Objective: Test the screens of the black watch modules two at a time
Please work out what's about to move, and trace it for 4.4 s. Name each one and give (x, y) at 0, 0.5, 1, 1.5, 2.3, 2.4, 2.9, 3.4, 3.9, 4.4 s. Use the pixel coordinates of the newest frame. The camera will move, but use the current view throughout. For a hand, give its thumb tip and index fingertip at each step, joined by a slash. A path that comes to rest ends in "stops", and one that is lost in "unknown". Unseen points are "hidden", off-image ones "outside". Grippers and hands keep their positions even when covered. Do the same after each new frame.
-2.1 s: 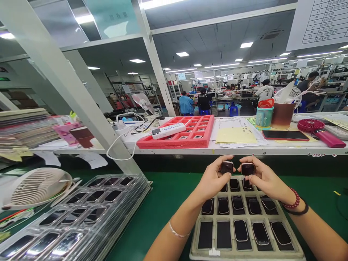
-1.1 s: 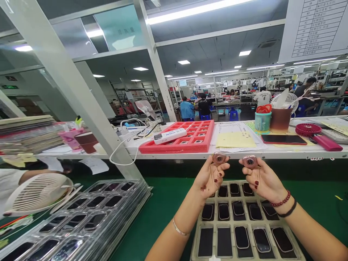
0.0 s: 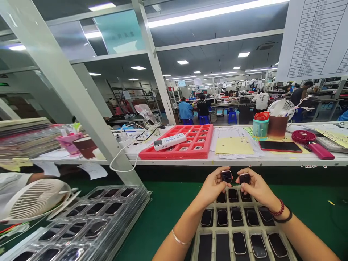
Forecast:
black watch module: (226, 176) (226, 169) (223, 175) (224, 176) (224, 183) (221, 189) (220, 189) (220, 187) (236, 240) hidden
black watch module: (245, 178) (242, 169) (239, 175) (238, 177) (239, 180) (240, 184) (238, 185) (237, 186) (235, 182) (233, 193)
left hand: (228, 185)/(230, 169) (227, 176)/(229, 160) (224, 181)/(228, 168) (226, 180)/(229, 169) (228, 187)/(229, 178) (226, 187)/(227, 182) (226, 189)/(227, 183) (221, 195)/(225, 178) (224, 260)/(244, 224) outside
right hand: (240, 185)/(238, 176) (240, 173)/(235, 162) (236, 180)/(232, 170) (235, 182)/(231, 172) (238, 186)/(232, 176) (237, 185)/(231, 180) (235, 188)/(230, 182) (236, 195)/(229, 184) (235, 182)/(229, 174) (236, 189)/(228, 186)

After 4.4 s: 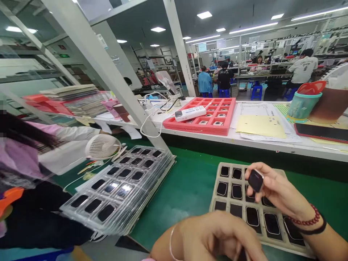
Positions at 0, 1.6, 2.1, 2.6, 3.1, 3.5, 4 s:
black watch module: hidden (238, 170) (235, 178) (231, 191) (239, 169) (237, 167) (240, 167)
black watch module: (256, 181) (259, 172) (276, 184) (302, 202) (261, 169) stops
left hand: outside (243, 166)/(243, 162) unknown
right hand: (261, 178)/(250, 171) (255, 169)/(248, 164) unknown

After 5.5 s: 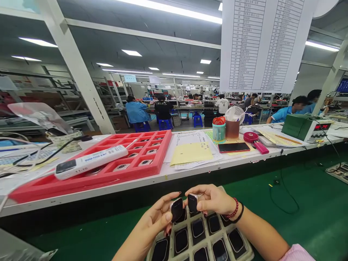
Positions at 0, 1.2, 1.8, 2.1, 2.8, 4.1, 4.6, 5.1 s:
black watch module: (177, 210) outside outside outside outside stops
black watch module: (192, 203) (188, 252) outside stops
black watch module: (201, 256) (201, 256) (201, 256) (201, 256) (175, 204) (175, 210) (175, 216) (174, 216)
black watch module: (220, 251) (220, 251) (220, 251) (220, 251) (193, 191) (196, 201) stops
left hand: (176, 209)/(180, 194) outside outside outside/(201, 255) (172, 206)/(180, 186) (182, 210)/(183, 199) (180, 214)/(185, 203) (179, 215)/(184, 203)
right hand: (196, 210)/(186, 196) (189, 250)/(183, 252) (213, 235)/(214, 242) (228, 252)/(224, 250) (195, 192)/(188, 181) (191, 205)/(187, 197) (194, 205)/(190, 197) unknown

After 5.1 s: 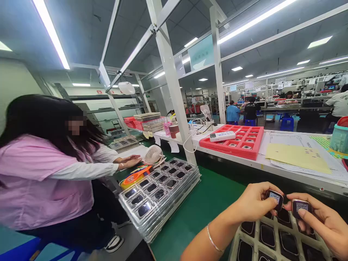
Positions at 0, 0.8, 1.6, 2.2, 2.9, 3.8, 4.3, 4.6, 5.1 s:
black watch module: (275, 200) (276, 193) stops
left hand: (281, 204)/(285, 197) (281, 204)/(284, 191) (280, 202)/(284, 186) (280, 198)/(283, 185) (283, 198)/(285, 194) (279, 202)/(282, 188) stops

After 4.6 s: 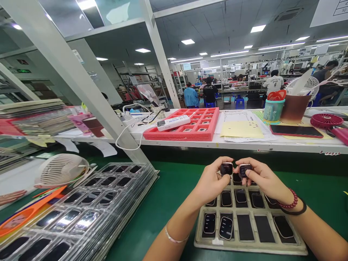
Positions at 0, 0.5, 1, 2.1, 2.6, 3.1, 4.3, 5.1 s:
black watch module: (245, 170) (245, 170) (244, 170) (244, 170) (244, 169) (243, 168) (244, 171) (251, 174)
left hand: (228, 176)/(233, 162) (227, 176)/(233, 162) (228, 174)/(231, 161) (230, 171)/(231, 159) (226, 175)/(232, 160) (226, 174)/(231, 158) (233, 171)/(232, 161) (231, 165)/(235, 162)
right hand: (244, 171)/(236, 165) (244, 171)/(236, 164) (243, 174)/(236, 163) (243, 175)/(235, 163) (244, 174)/(235, 162) (244, 178)/(235, 161) (243, 174)/(235, 164) (245, 174)/(242, 174)

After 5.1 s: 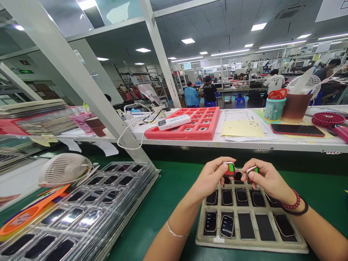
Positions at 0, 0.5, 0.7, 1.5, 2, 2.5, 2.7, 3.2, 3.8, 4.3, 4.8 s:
black watch module: (229, 169) (228, 169) (227, 169) (228, 167) (228, 164) (225, 166) (225, 166) (226, 165) (226, 164) (225, 161) (223, 156)
black watch module: (252, 173) (251, 172) (251, 173) (251, 172) (248, 169) (245, 170) (245, 170) (244, 170) (243, 171) (246, 164) (250, 159)
left hand: (232, 164)/(236, 161) (233, 165)/(235, 162) (234, 165)/(235, 164) (233, 168)/(236, 160) (231, 170)/(233, 155) (232, 171)/(233, 157) (231, 171)/(232, 157) (230, 173)/(232, 154) (228, 172)/(232, 154) (231, 172)/(228, 150) (217, 151)/(233, 158)
right hand: (246, 173)/(243, 172) (246, 172)/(242, 173) (247, 171)/(243, 174) (246, 175)/(242, 171) (245, 175)/(240, 165) (245, 175)/(237, 164) (246, 175)/(237, 165) (244, 177)/(236, 165) (245, 177)/(234, 163) (244, 175)/(239, 153) (255, 154)/(238, 162)

